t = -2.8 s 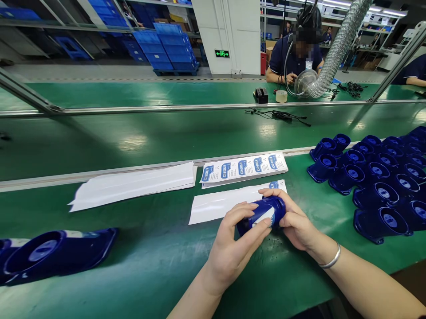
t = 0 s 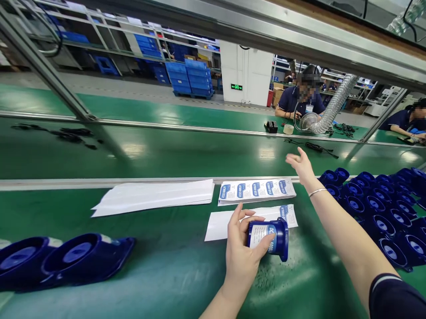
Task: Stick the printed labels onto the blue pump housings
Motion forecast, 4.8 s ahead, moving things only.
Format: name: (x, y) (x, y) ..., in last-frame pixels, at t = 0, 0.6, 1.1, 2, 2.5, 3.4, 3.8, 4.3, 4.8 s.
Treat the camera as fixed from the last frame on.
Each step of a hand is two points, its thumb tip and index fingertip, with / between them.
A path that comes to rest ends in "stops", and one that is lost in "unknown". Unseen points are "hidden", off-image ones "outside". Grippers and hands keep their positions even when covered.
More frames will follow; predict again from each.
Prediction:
left hand: (269, 231)/(242, 204) (276, 235)/(243, 204) (279, 240)/(270, 215) (285, 240)/(270, 222) (273, 227)/(267, 224) (271, 226)/(270, 224) (284, 241)/(271, 222) (281, 245)/(274, 214) (271, 230)/(273, 217)
right hand: (287, 157)/(296, 147) (280, 221)/(270, 211) (285, 225)/(276, 213) (284, 231)/(277, 214) (278, 245)/(274, 218) (281, 245)/(276, 218) (285, 247)/(278, 217) (290, 238)/(280, 217) (285, 251)/(279, 220)

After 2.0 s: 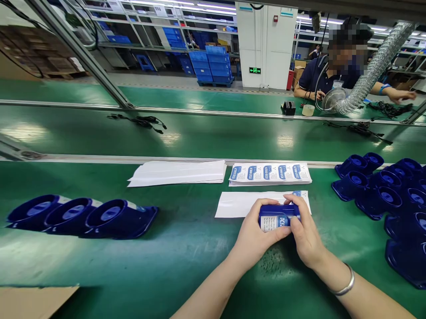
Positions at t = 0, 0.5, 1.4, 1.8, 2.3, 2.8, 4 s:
left hand: (292, 227)/(278, 206) (279, 212)/(274, 208) (276, 210)/(276, 208) (290, 229)/(278, 207) (286, 232)/(282, 198) (276, 214)/(280, 201) (260, 194)/(277, 196)
right hand: (292, 218)/(285, 199) (284, 231)/(281, 203) (287, 232)/(283, 203) (291, 235)/(286, 202) (298, 226)/(289, 202) (291, 239)/(287, 205) (301, 209)/(287, 199)

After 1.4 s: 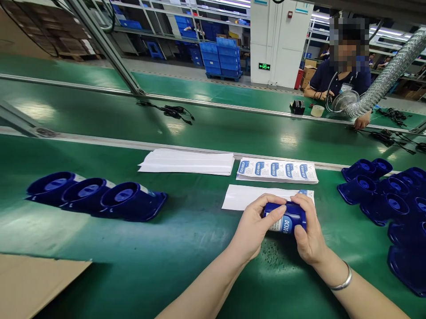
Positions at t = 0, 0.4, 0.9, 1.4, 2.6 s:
left hand: (286, 206)/(285, 204) (299, 225)/(287, 203) (296, 228)/(291, 195) (287, 209)/(290, 197) (271, 189)/(285, 192)
right hand: (296, 227)/(293, 199) (299, 231)/(296, 199) (307, 223)/(298, 199) (300, 235)/(296, 202) (310, 208)/(295, 196)

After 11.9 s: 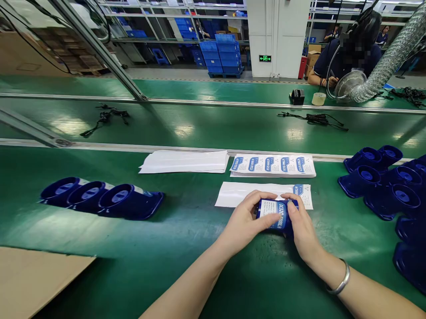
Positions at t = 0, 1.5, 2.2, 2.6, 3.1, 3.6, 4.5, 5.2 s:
left hand: (282, 217)/(276, 199) (279, 218)/(278, 197) (274, 222)/(278, 194) (258, 189)/(274, 191) (274, 208)/(269, 196) (281, 215)/(267, 181) (267, 201)/(269, 187) (274, 220)/(263, 184)
right hand: (290, 203)/(282, 199) (287, 215)/(279, 201) (291, 213)/(283, 199) (290, 219)/(286, 198) (277, 225)/(281, 197) (270, 227)/(286, 194) (282, 218)/(287, 196) (293, 200)/(274, 190)

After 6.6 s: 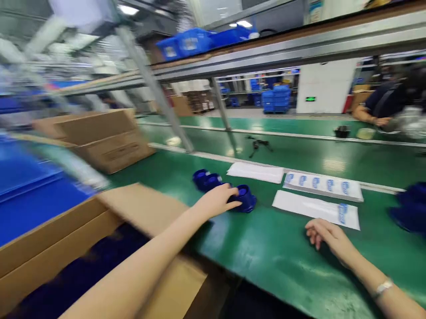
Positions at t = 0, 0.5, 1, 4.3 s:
blue pump housing with label: (244, 198) (215, 197) (165, 194) outside
blue pump housing with label: (228, 197) (198, 202) (150, 209) outside
right hand: (314, 224)/(307, 231) (289, 236)/(290, 243) (227, 266)/(228, 271) unknown

